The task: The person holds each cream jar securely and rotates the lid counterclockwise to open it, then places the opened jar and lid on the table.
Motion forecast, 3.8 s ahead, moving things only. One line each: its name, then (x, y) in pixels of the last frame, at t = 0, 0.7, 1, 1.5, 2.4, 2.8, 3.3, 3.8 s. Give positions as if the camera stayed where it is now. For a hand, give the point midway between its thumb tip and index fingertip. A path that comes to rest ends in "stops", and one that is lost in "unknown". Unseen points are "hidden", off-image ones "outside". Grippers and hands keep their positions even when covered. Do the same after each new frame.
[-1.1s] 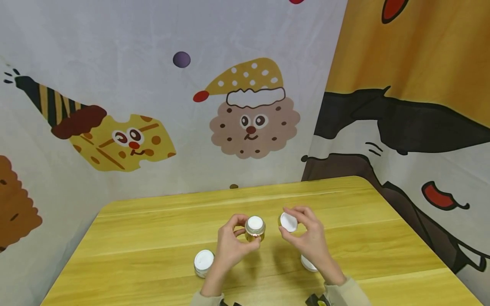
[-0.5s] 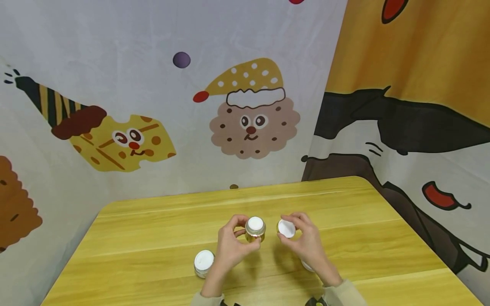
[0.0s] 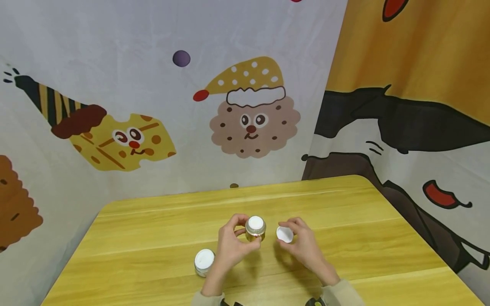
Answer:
small gold cream jar: (256, 228) (255, 227) (255, 227) (254, 228) (251, 230) (249, 236) (248, 245) (249, 249)
gold lid with white lining: (285, 235) (283, 244) stops
left hand: (256, 232) (256, 232) (256, 232) (257, 231) (254, 233) (252, 240) (251, 249) (252, 254)
right hand: (281, 235) (278, 247) stops

